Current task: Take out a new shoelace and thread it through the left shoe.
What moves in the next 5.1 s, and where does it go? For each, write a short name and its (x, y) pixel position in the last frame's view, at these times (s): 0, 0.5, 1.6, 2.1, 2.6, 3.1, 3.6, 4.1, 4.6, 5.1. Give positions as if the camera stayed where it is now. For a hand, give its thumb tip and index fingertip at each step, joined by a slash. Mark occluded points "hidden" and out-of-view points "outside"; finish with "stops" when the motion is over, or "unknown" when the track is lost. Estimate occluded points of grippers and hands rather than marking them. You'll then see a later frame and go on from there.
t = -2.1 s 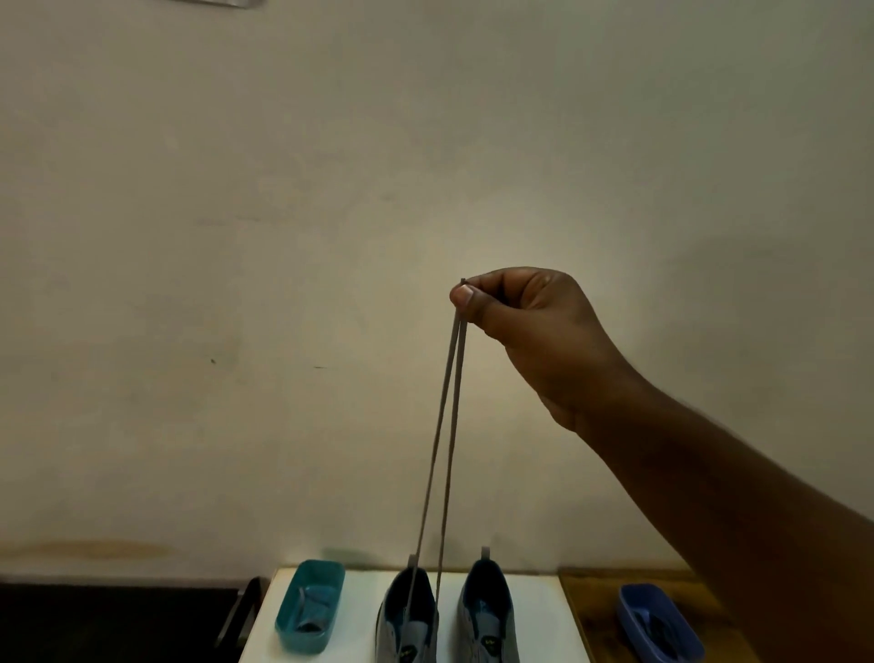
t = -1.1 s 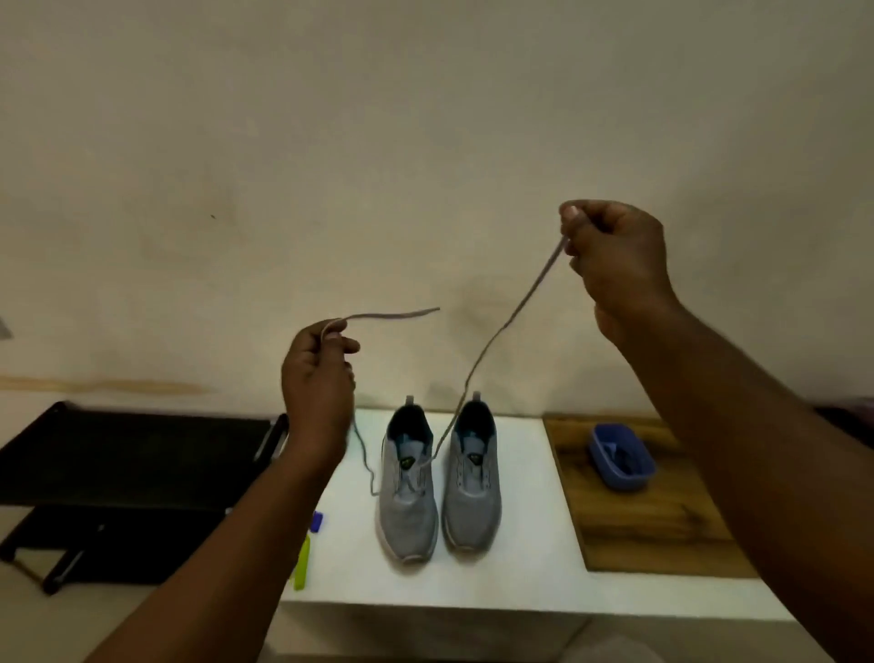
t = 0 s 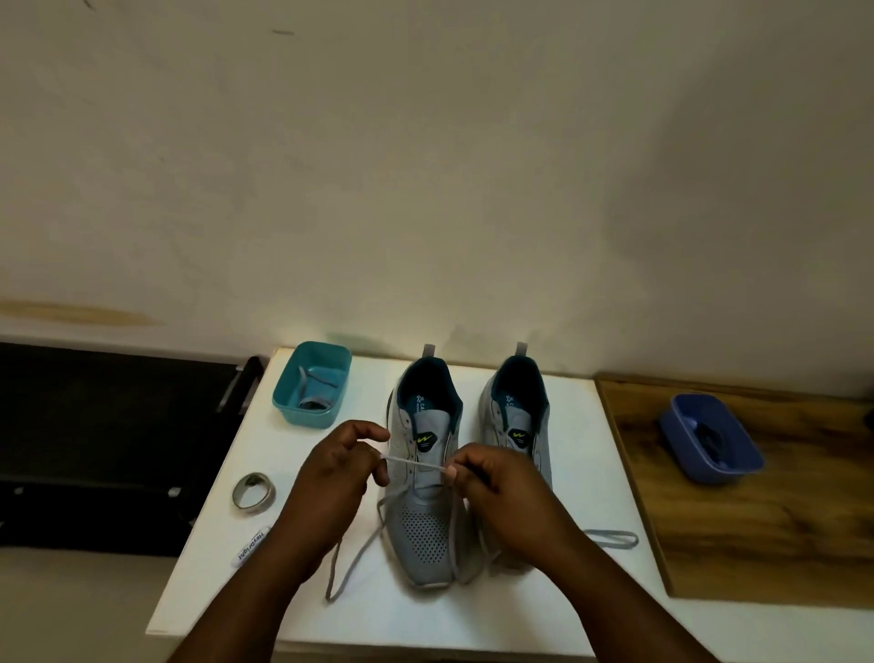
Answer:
grey shoelace: (414, 465) (432, 466) (448, 483) (451, 486) (458, 478) (469, 454) (448, 475) (470, 457) (467, 461) (451, 472)
left hand: (367, 457)/(390, 440) (422, 464)/(433, 448) (429, 472)/(434, 469) (433, 473)/(441, 465) (461, 476)/(439, 454) (472, 482)/(436, 461) (422, 431)/(405, 435) (411, 444)/(399, 465) (414, 449)/(400, 469) (418, 448)/(401, 469)
right hand: (451, 461)/(445, 474) (425, 480)/(428, 431) (452, 475)/(445, 481) (455, 476)/(438, 475) (521, 434)/(517, 445) (539, 422)/(536, 438) (467, 461)/(462, 453) (593, 415)/(597, 418) (537, 435)/(535, 436) (472, 458)/(469, 454)

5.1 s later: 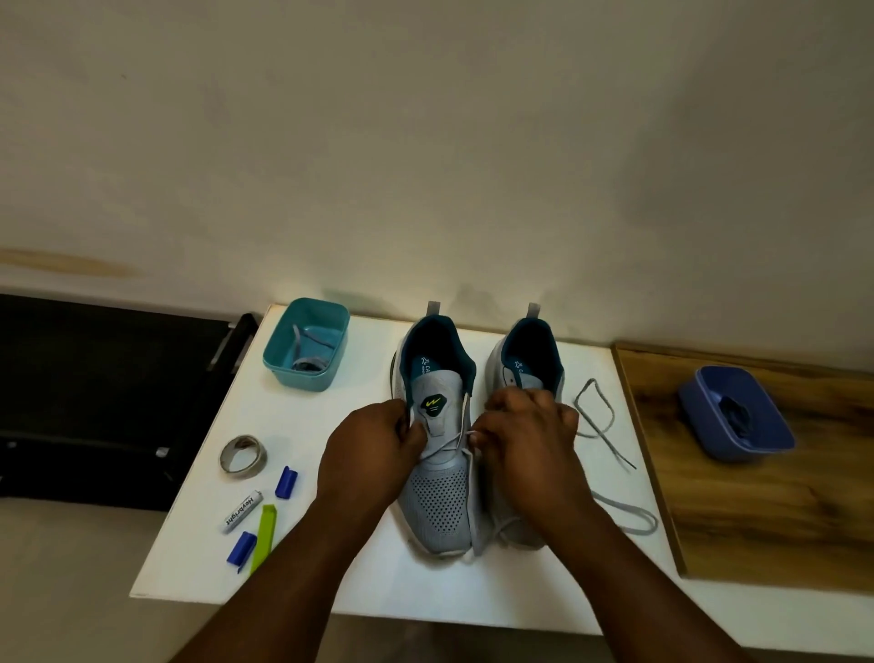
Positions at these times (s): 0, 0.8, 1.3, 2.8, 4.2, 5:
grey shoelace: (453, 442) (487, 427) (496, 437) (430, 494) (439, 462) (440, 457)
left hand: (419, 416)/(400, 437) (493, 446)/(511, 403) (454, 413)/(456, 403) (404, 429)/(410, 435) (414, 444)/(419, 425) (417, 445)/(415, 452)
right hand: (478, 427)/(474, 423) (491, 417)/(494, 435) (540, 359)/(523, 347) (435, 438)/(422, 440) (441, 436)/(429, 401) (448, 424)/(436, 408)

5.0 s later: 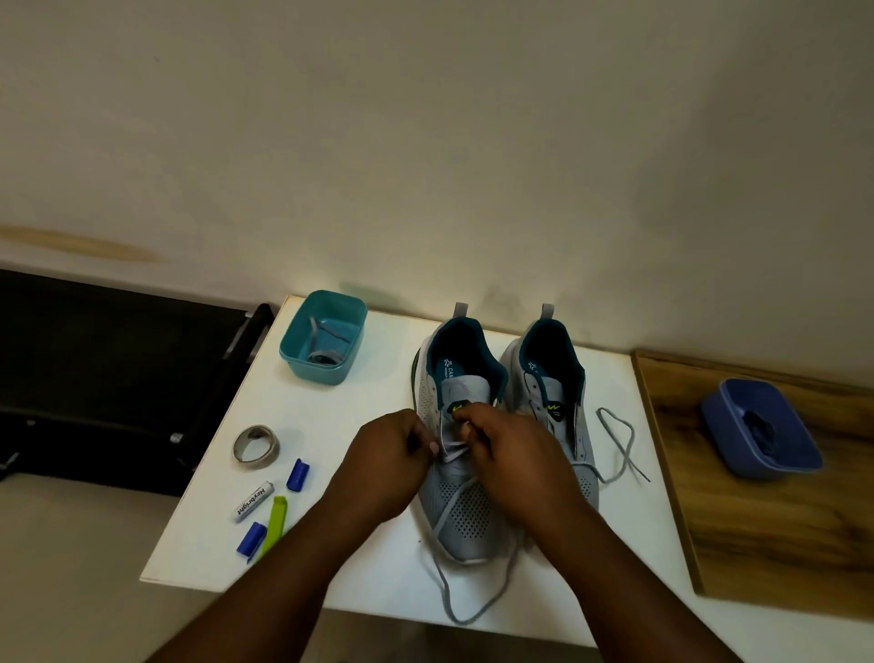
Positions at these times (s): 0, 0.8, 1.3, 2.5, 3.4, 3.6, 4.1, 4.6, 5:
grey shoelace: (455, 458) (462, 457) (454, 463) (454, 436) (472, 444) (447, 431) (465, 441) (455, 429) (458, 434)
left hand: (432, 445)/(429, 451) (442, 437)/(429, 423) (439, 436)/(439, 457) (399, 444)/(400, 418) (446, 424)/(439, 421) (373, 411)/(361, 414) (418, 410)/(411, 415) (400, 412)/(391, 394) (427, 412)/(424, 419)
right hand: (465, 425)/(452, 408) (457, 466)/(486, 422) (470, 460)/(450, 463) (495, 432)/(483, 421) (505, 438)/(495, 427) (504, 435)/(493, 433) (502, 438)/(488, 427) (499, 435)/(491, 426) (490, 426)/(482, 427)

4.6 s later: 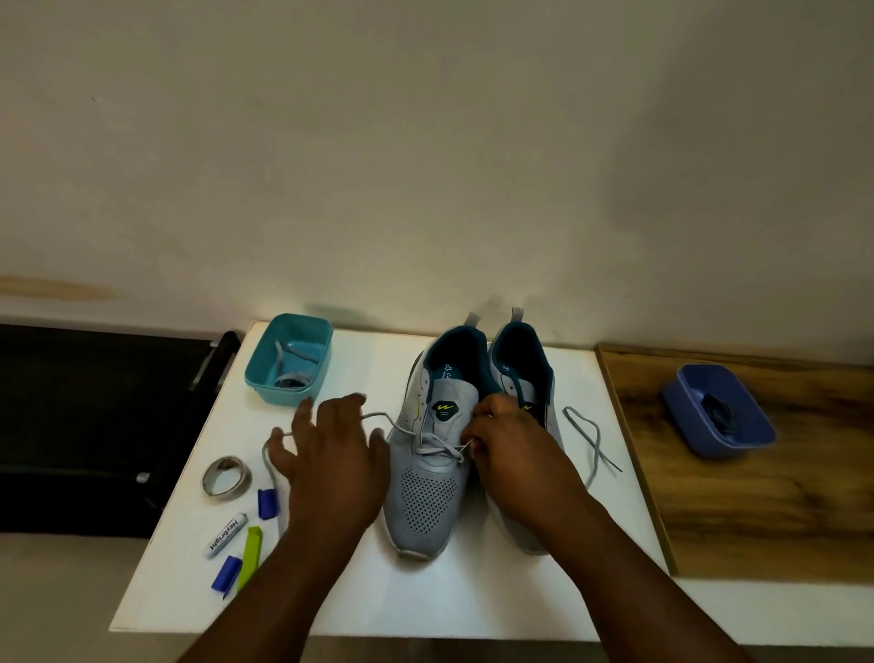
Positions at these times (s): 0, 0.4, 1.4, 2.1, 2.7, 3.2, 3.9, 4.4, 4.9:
left hand: (370, 429)/(360, 412) (397, 427)/(395, 434) (390, 447)/(385, 420) (392, 388)/(438, 389) (520, 497)/(524, 538) (428, 425)/(412, 421) (423, 440)/(428, 430) (416, 431)/(433, 434) (415, 436)/(423, 440)
right hand: (470, 442)/(462, 434) (460, 434)/(453, 435) (501, 453)/(499, 449) (450, 493)/(436, 502) (506, 381)/(470, 395) (436, 419)/(437, 427) (433, 424)/(430, 408) (432, 427)/(426, 412) (432, 436)/(421, 403)

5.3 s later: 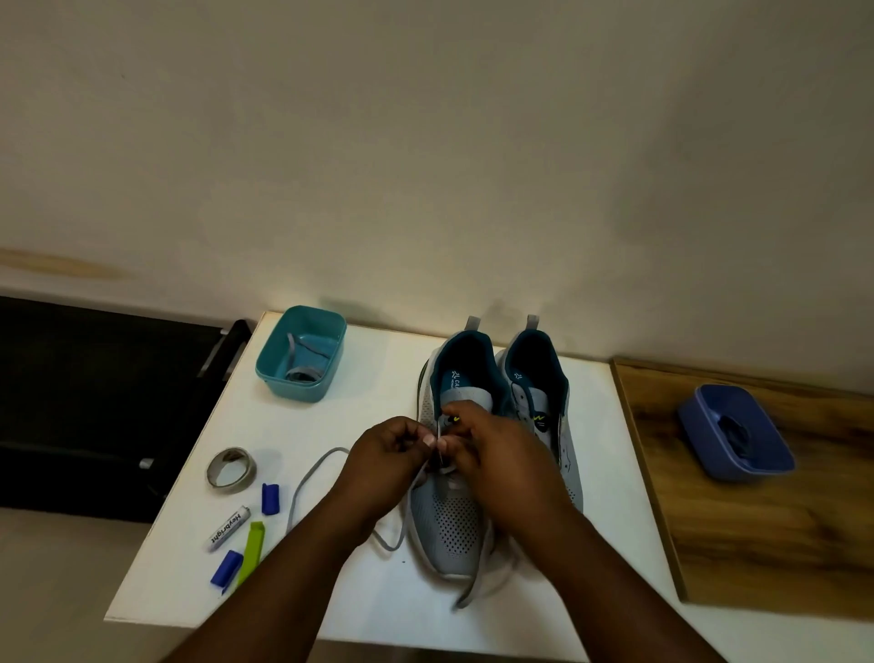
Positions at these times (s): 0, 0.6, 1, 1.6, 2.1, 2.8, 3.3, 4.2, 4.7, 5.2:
grey shoelace: (440, 458) (427, 438) (425, 431) (444, 443) (448, 442) (448, 441) (435, 441) (429, 405) (362, 449) (457, 452)
left hand: (423, 439)/(427, 444) (354, 386)/(360, 381) (292, 386)/(296, 390) (382, 408)/(386, 408) (425, 421)/(428, 420) (420, 425)/(418, 431) (418, 471)/(395, 461) (334, 409)/(358, 411) (484, 443)/(495, 424) (453, 452)/(460, 473)
right hand: (450, 426)/(447, 412) (481, 431)/(479, 451) (485, 442)/(471, 450) (486, 455)/(464, 451) (483, 447)/(465, 437) (481, 441)/(467, 419) (469, 444)/(476, 446) (534, 375)/(534, 386) (458, 456)/(448, 453) (473, 437)/(474, 453)

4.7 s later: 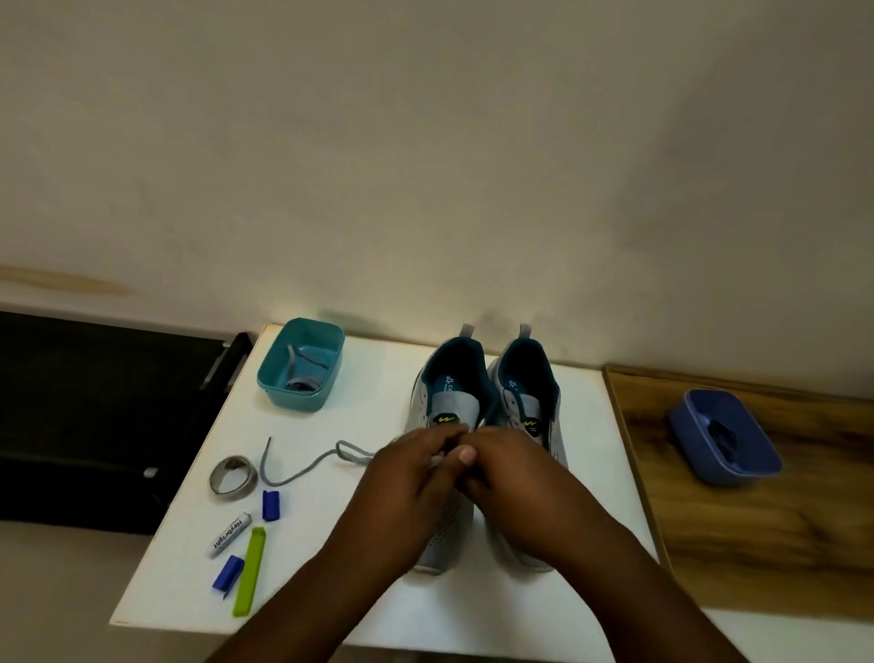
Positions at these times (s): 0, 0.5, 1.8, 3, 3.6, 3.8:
grey shoelace: (358, 454) (450, 456) (349, 452) (466, 439) (460, 459) (468, 437)
left hand: (473, 447)/(484, 428) (446, 457)/(452, 477) (447, 453)/(446, 439) (471, 437)/(456, 422) (481, 459)/(447, 434) (485, 470)/(440, 435)
right hand: (450, 460)/(441, 458) (465, 442)/(465, 458) (471, 454)/(463, 443) (505, 425)/(501, 440) (477, 437)/(475, 445) (516, 403)/(509, 416)

